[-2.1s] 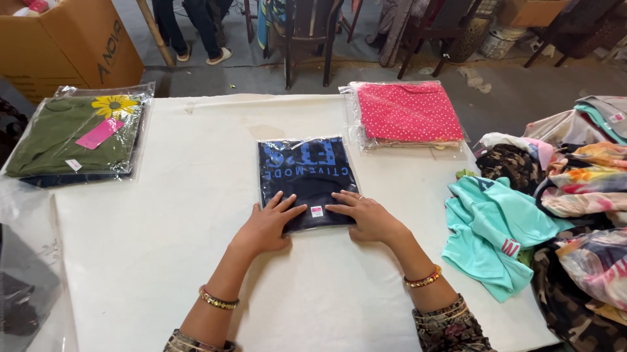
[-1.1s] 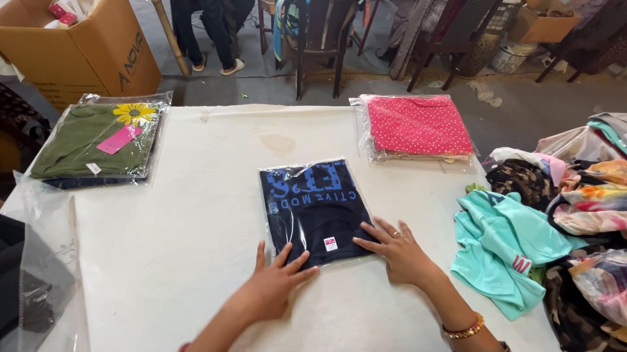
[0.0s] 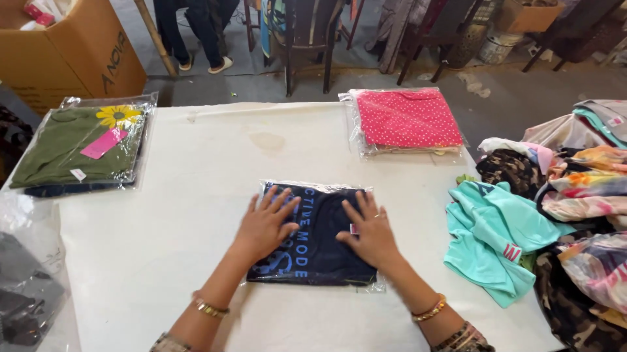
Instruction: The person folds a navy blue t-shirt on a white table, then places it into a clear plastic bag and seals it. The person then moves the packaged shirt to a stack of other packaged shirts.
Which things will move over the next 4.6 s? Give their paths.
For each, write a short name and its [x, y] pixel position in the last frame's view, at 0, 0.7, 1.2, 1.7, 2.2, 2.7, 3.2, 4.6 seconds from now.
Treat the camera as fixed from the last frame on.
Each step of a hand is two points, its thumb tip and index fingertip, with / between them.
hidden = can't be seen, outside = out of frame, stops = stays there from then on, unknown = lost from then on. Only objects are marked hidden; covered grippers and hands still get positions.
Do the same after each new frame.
navy blue t-shirt in clear plastic bag: [313, 235] [315, 236] [311, 235] [313, 241] [314, 237] [262, 218] [244, 225] [224, 225]
left hand: [296, 228]/[293, 201] [306, 230]/[303, 201] [253, 250]/[241, 223] [264, 260]/[254, 237] [268, 252]/[267, 226] [218, 278]/[221, 269] [240, 276]/[224, 265] [210, 313]/[203, 285]
right hand: [341, 234]/[346, 202] [336, 241]/[343, 209] [361, 272]/[376, 228] [368, 266]/[378, 234] [369, 258]/[365, 241] [293, 252]/[294, 241] [292, 252]/[286, 243] [287, 268]/[274, 246]

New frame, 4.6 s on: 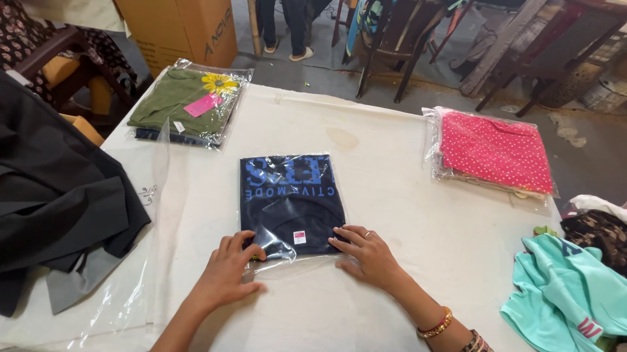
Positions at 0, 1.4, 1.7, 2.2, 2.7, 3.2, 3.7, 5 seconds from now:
navy blue t-shirt in clear plastic bag: [291, 206] [285, 127] [278, 116] [277, 117] [275, 119] [276, 121] [275, 116] [195, 99]
left hand: [259, 282]/[260, 254] [237, 150]/[239, 144] [242, 149]/[244, 139] [237, 144]/[238, 144] [239, 150]/[240, 146] [234, 150]/[220, 135] [267, 136]/[255, 140] [161, 119]/[143, 132]
right hand: [338, 264]/[331, 240] [303, 162]/[299, 157] [300, 151]/[294, 146] [289, 158]/[287, 147] [290, 166]/[285, 156] [295, 152]/[304, 136] [292, 151]/[301, 135] [300, 143]/[315, 123]

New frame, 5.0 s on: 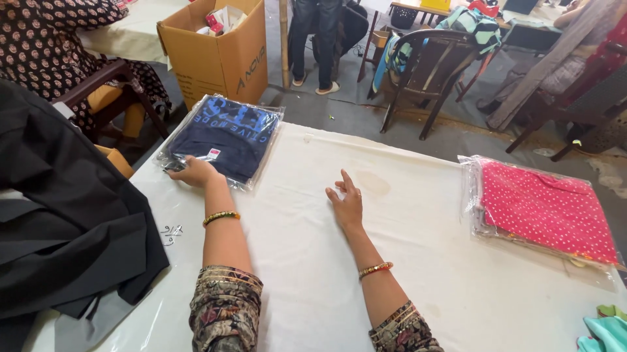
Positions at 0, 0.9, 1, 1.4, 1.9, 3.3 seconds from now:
turquoise t-shirt: [605, 336] [605, 336] [605, 336] [605, 336] [605, 336] outside
left hand: [189, 158]/[170, 169] [205, 143]/[188, 129] [225, 147]/[208, 135] [231, 150]/[213, 139] [320, 226]/[312, 199] [390, 298]/[394, 269]
right hand: [326, 190]/[343, 171] [323, 195]/[336, 172] [323, 194]/[336, 172] [320, 200]/[329, 177] [324, 223]/[324, 203] outside

